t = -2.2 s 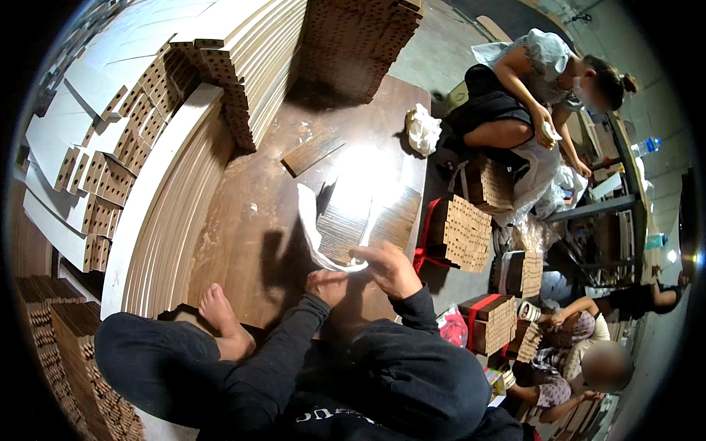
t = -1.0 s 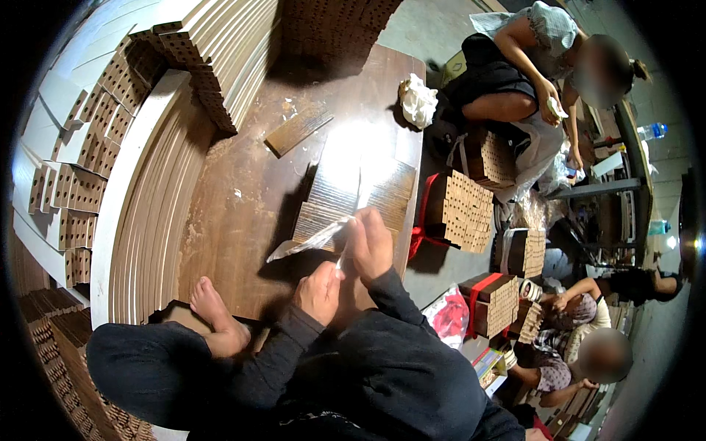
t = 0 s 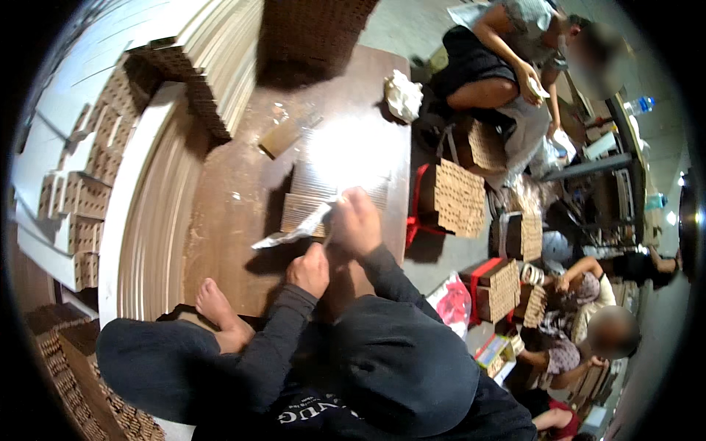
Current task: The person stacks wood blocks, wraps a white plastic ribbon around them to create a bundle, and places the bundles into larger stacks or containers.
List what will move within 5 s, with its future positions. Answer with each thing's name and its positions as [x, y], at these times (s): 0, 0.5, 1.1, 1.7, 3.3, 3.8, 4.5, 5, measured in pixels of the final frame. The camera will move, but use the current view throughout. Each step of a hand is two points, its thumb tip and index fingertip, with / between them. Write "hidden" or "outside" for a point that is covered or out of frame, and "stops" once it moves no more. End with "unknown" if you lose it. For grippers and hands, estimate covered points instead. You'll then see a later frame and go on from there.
bundle of drilled wood blocks: [336, 182] [336, 182] [336, 182] [336, 182] [336, 182] [336, 182] [401, 197] [386, 215]
white plastic ribbon: [320, 220] [309, 239] [339, 202] [337, 202] [405, 201] stops
tall stack of drilled wood slats: [342, 33] [342, 33] [342, 33] [342, 33] [342, 33] [342, 33] [342, 33] [413, 20]
left hand: [322, 253]/[318, 256] [320, 255]/[319, 262] [329, 237]/[319, 217] [318, 243]/[317, 237] [267, 161]/[267, 157] [282, 197]/[286, 194] [319, 94]/[316, 92] [347, 76]/[332, 88]
right hand: [340, 198]/[339, 203] [327, 226]/[326, 222] [330, 221]/[329, 226] [338, 238]/[337, 233] [405, 277]/[414, 264] [400, 204]/[384, 208] [409, 232]/[406, 222] [399, 253]/[397, 247]

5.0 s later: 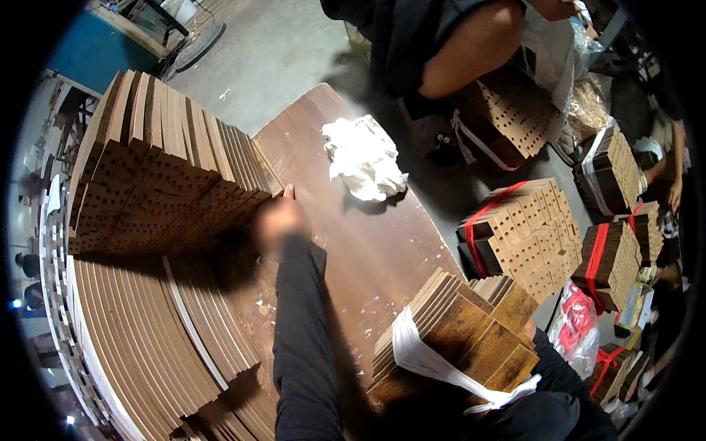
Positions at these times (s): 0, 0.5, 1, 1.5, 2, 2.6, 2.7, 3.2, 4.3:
tall stack of drilled wood slats: [188, 149] [171, 153] [176, 148] [182, 146] [176, 152] [174, 147] [172, 149] [183, 148] [184, 159]
left hand: [286, 188]/[288, 213] [282, 205]/[267, 223] [278, 188]/[257, 215] [275, 191]/[250, 214] [262, 188]/[229, 213] [256, 181]/[235, 206] [255, 180]/[236, 206] [260, 184]/[236, 201] [116, 186]/[97, 183]

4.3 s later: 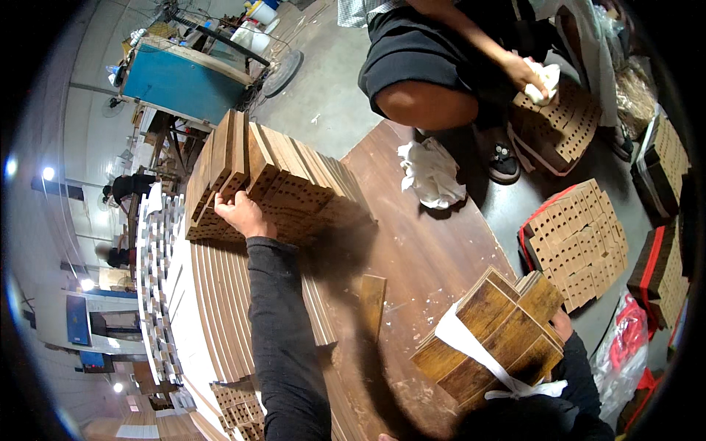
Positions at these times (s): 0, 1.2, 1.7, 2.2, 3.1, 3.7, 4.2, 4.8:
bundle of drilled wood blocks: [491, 340] [491, 340] [491, 340] [491, 340] [491, 340] [490, 338] [483, 367] [472, 380]
tall stack of drilled wood slats: [292, 176] [286, 178] [301, 175] [296, 192] [302, 257] stops
left hand: [239, 193]/[221, 190] [355, 231]/[337, 232] [374, 214]/[366, 226] [382, 230]/[379, 245] [387, 276]/[395, 282] [443, 335]/[464, 325] [425, 348]/[442, 329] [408, 349]/[442, 333]
right hand: [534, 326]/[535, 309] [532, 321]/[534, 303] [538, 329]/[538, 313] [536, 322]/[535, 306] [527, 302]/[524, 283] [562, 280]/[549, 274] [565, 294]/[543, 283] [535, 293]/[513, 284]

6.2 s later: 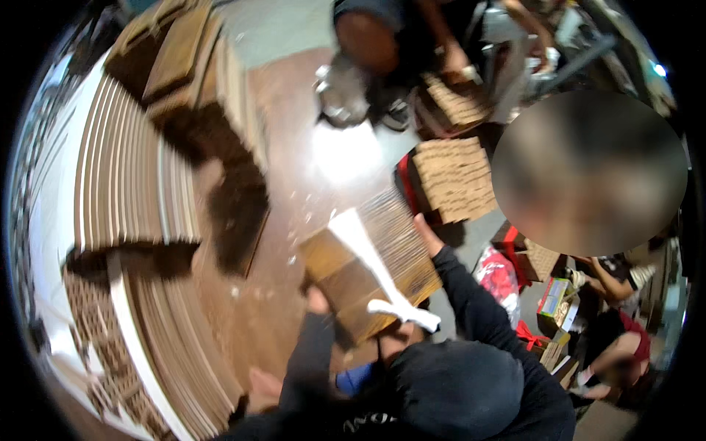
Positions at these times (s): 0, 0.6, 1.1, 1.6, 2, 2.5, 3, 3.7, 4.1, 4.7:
bundle of drilled wood blocks: [370, 267] [387, 279] [373, 273] [381, 280] [362, 269] [373, 245] [365, 245] [378, 254] [397, 271] [368, 260]
white plastic ribbon: [384, 283] [351, 251] [338, 231] [335, 231] [323, 218] [321, 234] [331, 230] [345, 233] [361, 236] [350, 232]
brown wood slat: [240, 240] hidden hidden hidden [194, 253] [290, 284] [318, 275] hidden hidden hidden
left hand: [324, 274]/[331, 272] [260, 255]/[233, 257] [265, 267]/[239, 252] [237, 273]/[212, 246] [184, 298]/[162, 264] [278, 314]/[262, 275] [299, 305]/[295, 267] [316, 264]/[307, 252] [336, 250]/[326, 236] [334, 234]/[302, 191]
right hand: [420, 214]/[396, 226] [357, 283]/[369, 266] [349, 259]/[356, 250] [339, 257]/[350, 248] [334, 241]/[339, 230] [348, 259]/[352, 247] [360, 255]/[365, 248] [346, 257]/[362, 244] [371, 260]/[385, 243] [366, 254]/[372, 249]

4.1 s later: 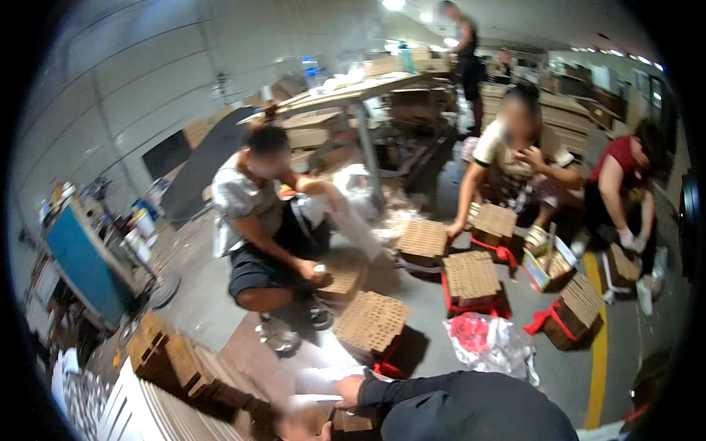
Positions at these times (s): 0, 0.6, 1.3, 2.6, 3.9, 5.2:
bundle of drilled wood blocks: [336, 399] [310, 405] [306, 401] [303, 402] [307, 395] [315, 436]
white plastic ribbon: [320, 398] [303, 403] [297, 394] [307, 399] [312, 394] [312, 394]
brown wood slat: hidden hidden outside [318, 431] hidden hidden
left hand: [313, 414]/[301, 411] [295, 406]/[266, 398] outside outside/[307, 437] [290, 422]/[266, 424] outside
right hand: [336, 405]/[338, 391] [326, 404]/[328, 399] [325, 401]/[330, 396] [340, 407]/[340, 401] [321, 381]/[311, 363] [349, 413]/[347, 421]

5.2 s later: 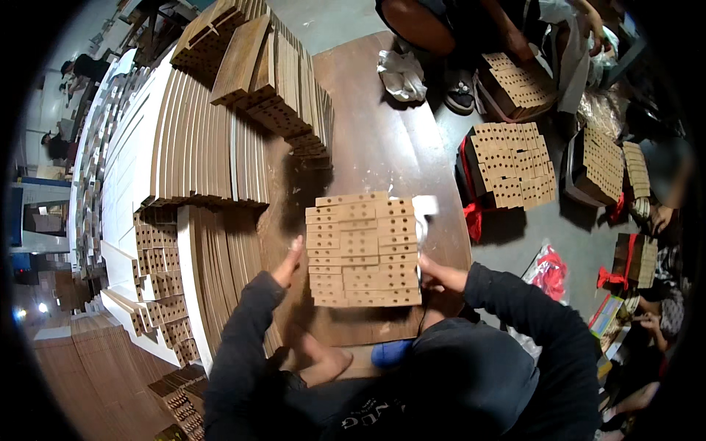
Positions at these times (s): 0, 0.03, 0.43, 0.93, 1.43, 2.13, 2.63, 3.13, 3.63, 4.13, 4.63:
bundle of drilled wood blocks: [362, 249] [363, 246] [380, 217] [421, 170] [429, 169] [418, 189] [417, 173] stops
white plastic ribbon: [422, 226] [422, 226] [422, 226] hidden hidden hidden hidden [466, 135] [466, 189] [483, 198] [502, 212]
brown wood slat: [240, 61] [240, 61] [240, 61] [240, 61] [205, 109] [248, 211] [276, 264] [372, 246] [432, 221] [420, 220] [462, 208]
left hand: [295, 245]/[312, 251] [301, 243]/[313, 243] [343, 248]/[357, 236] [263, 107]/[197, 83] [236, 139]/[180, 123] [270, 257]/[260, 234] [270, 290]/[250, 266] [333, 275]/[325, 256] [392, 227]/[420, 211] [382, 226]/[408, 211] [454, 198]/[449, 193]
right hand: [420, 260]/[405, 252] [421, 265]/[406, 243] [437, 227]/[432, 199] [477, 171]/[472, 161] [483, 172]/[479, 162] [482, 173]/[472, 170] [448, 223]/[450, 217] [413, 220]/[418, 223] [403, 226]/[401, 211] [425, 223]/[422, 214] [453, 214]/[447, 204]

